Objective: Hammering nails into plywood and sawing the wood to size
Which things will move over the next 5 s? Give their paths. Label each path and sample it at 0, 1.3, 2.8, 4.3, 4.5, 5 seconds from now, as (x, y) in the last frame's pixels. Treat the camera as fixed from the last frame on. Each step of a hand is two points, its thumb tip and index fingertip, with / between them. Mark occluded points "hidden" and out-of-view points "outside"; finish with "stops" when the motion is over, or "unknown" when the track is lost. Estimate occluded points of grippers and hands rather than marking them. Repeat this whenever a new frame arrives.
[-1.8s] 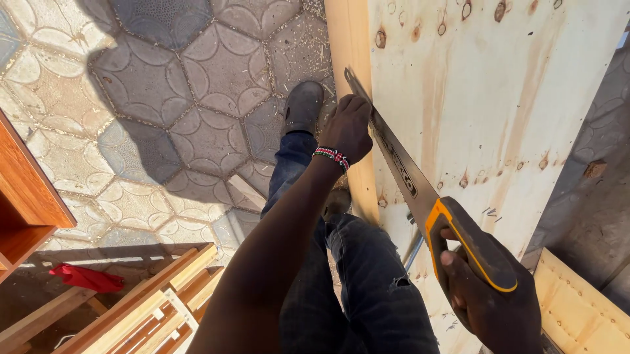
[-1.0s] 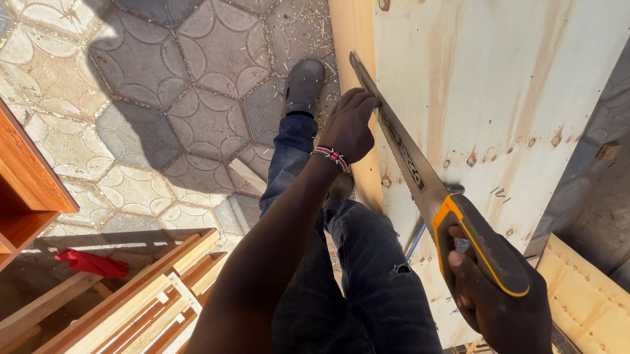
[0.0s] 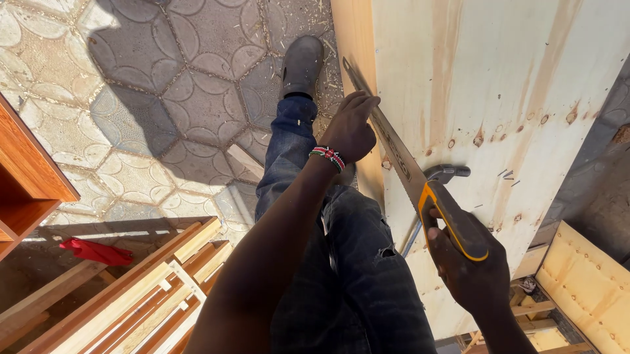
hand saw with orange and black handle: (414, 180) (409, 193) (470, 261) (590, 197) (555, 319) outside
left hand: (360, 127)/(379, 100) (374, 169)/(371, 131) (416, 243)/(388, 224) (170, 198)/(155, 183) (203, 194)/(209, 163) (373, 297)/(371, 296)
right hand: (432, 226)/(432, 215) (418, 228)/(418, 215) (494, 329)/(491, 298) (505, 217)/(512, 216) (509, 349)/(497, 350) outside

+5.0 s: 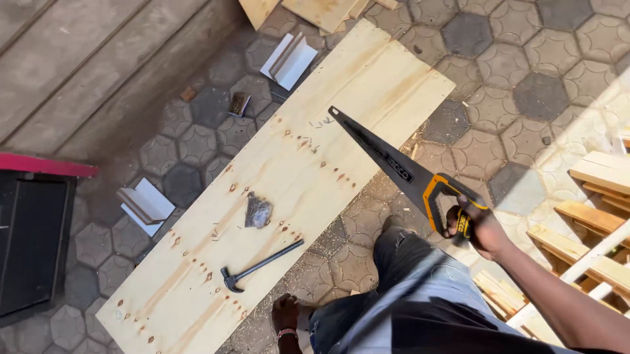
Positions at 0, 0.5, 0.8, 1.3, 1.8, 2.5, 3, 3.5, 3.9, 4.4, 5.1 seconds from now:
hand saw with orange and black handle: (413, 178) (541, 55) (512, 27) (477, 6) (472, 7) (470, 13) (469, 16) (475, 17) (478, 19) (482, 21) (485, 34)
left hand: (294, 296)/(294, 298) (403, 141)/(400, 142) (426, 88)/(415, 79) (411, 72)/(402, 38) (421, 68)/(405, 33) (419, 70)/(404, 34) (424, 69)/(403, 31) (431, 66)/(403, 29) (431, 66)/(403, 28) (429, 67)/(401, 30) (424, 74)/(396, 33)
right hand: (456, 195)/(443, 199) (544, 78)/(551, 75) (522, 60)/(528, 45) (485, 18)/(477, 18) (476, 12)/(470, 18) (472, 17)/(467, 23) (474, 22)/(470, 26) (474, 22)/(472, 28) (479, 25)/(477, 29) (487, 28)/(481, 32) (498, 41)/(490, 39)

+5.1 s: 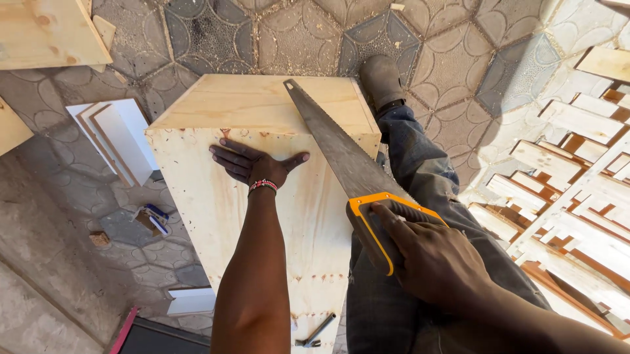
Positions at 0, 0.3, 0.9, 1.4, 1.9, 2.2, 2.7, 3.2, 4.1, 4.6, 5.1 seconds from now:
hand saw with orange and black handle: (358, 175) (353, 144) (367, 161) (363, 136) (363, 137) (360, 129) (404, 86) outside hidden hidden (236, 156)
left hand: (308, 148)/(221, 140) (306, 149)/(221, 135) (305, 148)/(219, 134) (305, 148)/(220, 134) (303, 149)/(217, 134) (306, 149)/(220, 134) (325, 140)/(236, 127) (294, 120)/(243, 137) (188, 45)/(221, 109) outside outside
right hand: (395, 254)/(375, 201) (389, 213)/(368, 172) (396, 228)/(380, 183) (393, 200)/(375, 159) (387, 203)/(377, 159) (387, 188)/(376, 150) (441, 139)/(437, 83) outside unknown

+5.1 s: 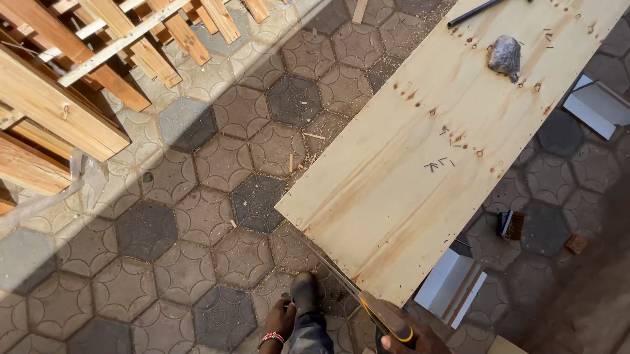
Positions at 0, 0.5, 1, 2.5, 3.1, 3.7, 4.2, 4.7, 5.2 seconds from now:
hand saw with orange and black handle: (356, 293) (354, 273) (323, 273) (315, 269) (323, 274) (329, 278) (335, 287) (345, 292) (354, 291)
left hand: (293, 302)/(293, 304) (333, 290)/(328, 273) (367, 275)/(357, 260) (370, 283)/(360, 268) (368, 288)/(356, 273) (366, 290)/(355, 275) (370, 291)/(359, 276) (365, 286)/(355, 273) (358, 271)/(354, 271)
right hand: (386, 332)/(378, 304) (393, 295)/(383, 284) (346, 287)/(341, 259) (331, 279)/(327, 264) (346, 290)/(341, 269) (351, 293)/(352, 290) (357, 299)/(364, 305) (370, 309)/(378, 318) (383, 318)/(378, 289)

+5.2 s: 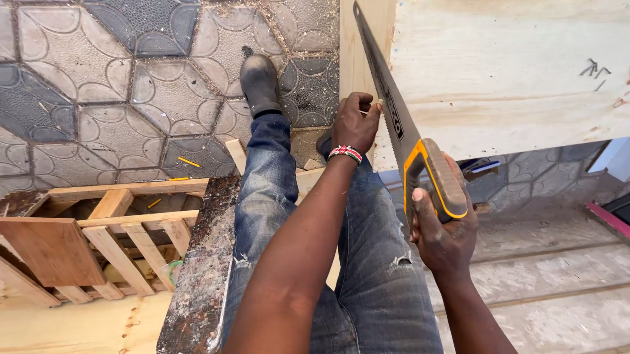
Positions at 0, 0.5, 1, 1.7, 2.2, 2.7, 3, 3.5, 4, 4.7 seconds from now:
hand saw with orange and black handle: (406, 133) (410, 149) (410, 169) (400, 135) (411, 184) (388, 150) (398, 175) (420, 176) (397, 160) (383, 152)
left hand: (377, 105)/(369, 100) (373, 106)/(371, 95) (366, 119)/(378, 90) (360, 106)/(366, 76) (360, 132)/(379, 106) (361, 124)/(367, 96) (367, 153)/(375, 119) (371, 152)/(386, 120) (369, 145)/(372, 117) (363, 160)/(368, 129)
right hand: (419, 192)/(443, 157) (417, 209)/(439, 180) (413, 238)/(419, 219) (406, 189)/(416, 170) (428, 266)/(423, 255) (392, 206)/(398, 205) (412, 231)/(415, 230) (440, 240)/(453, 262) (413, 216)/(418, 227) (390, 198)/(404, 218)

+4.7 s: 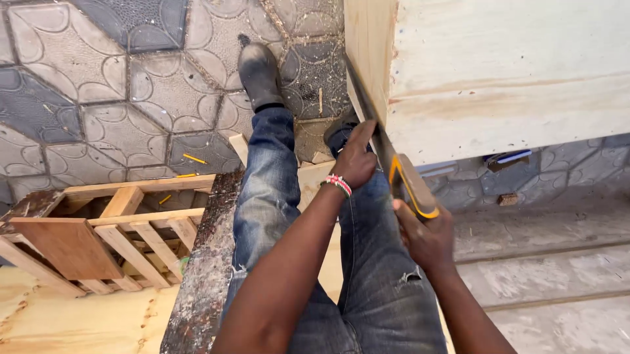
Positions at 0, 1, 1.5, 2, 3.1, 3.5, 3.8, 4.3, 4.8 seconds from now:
hand saw with orange and black handle: (387, 150) (382, 153) (469, 155) (561, 106) (467, 95) (447, 89) (440, 88) (414, 58) (591, 2)
left hand: (369, 156)/(374, 121) (367, 145)/(367, 117) (414, 136)/(378, 119) (434, 45)/outside (390, 75)/(389, 15) (390, 78)/(381, 23) (387, 90)/(386, 28) (376, 97)/(378, 59) (435, 101)/(384, 72)
right hand: (395, 202)/(410, 225) (395, 190)/(405, 209) (528, 268)/(522, 293) outside/(596, 285) (542, 173)/(545, 166) (502, 148)/(517, 169) (497, 161)/(507, 181) (444, 111)/(454, 140) outside/(598, 162)

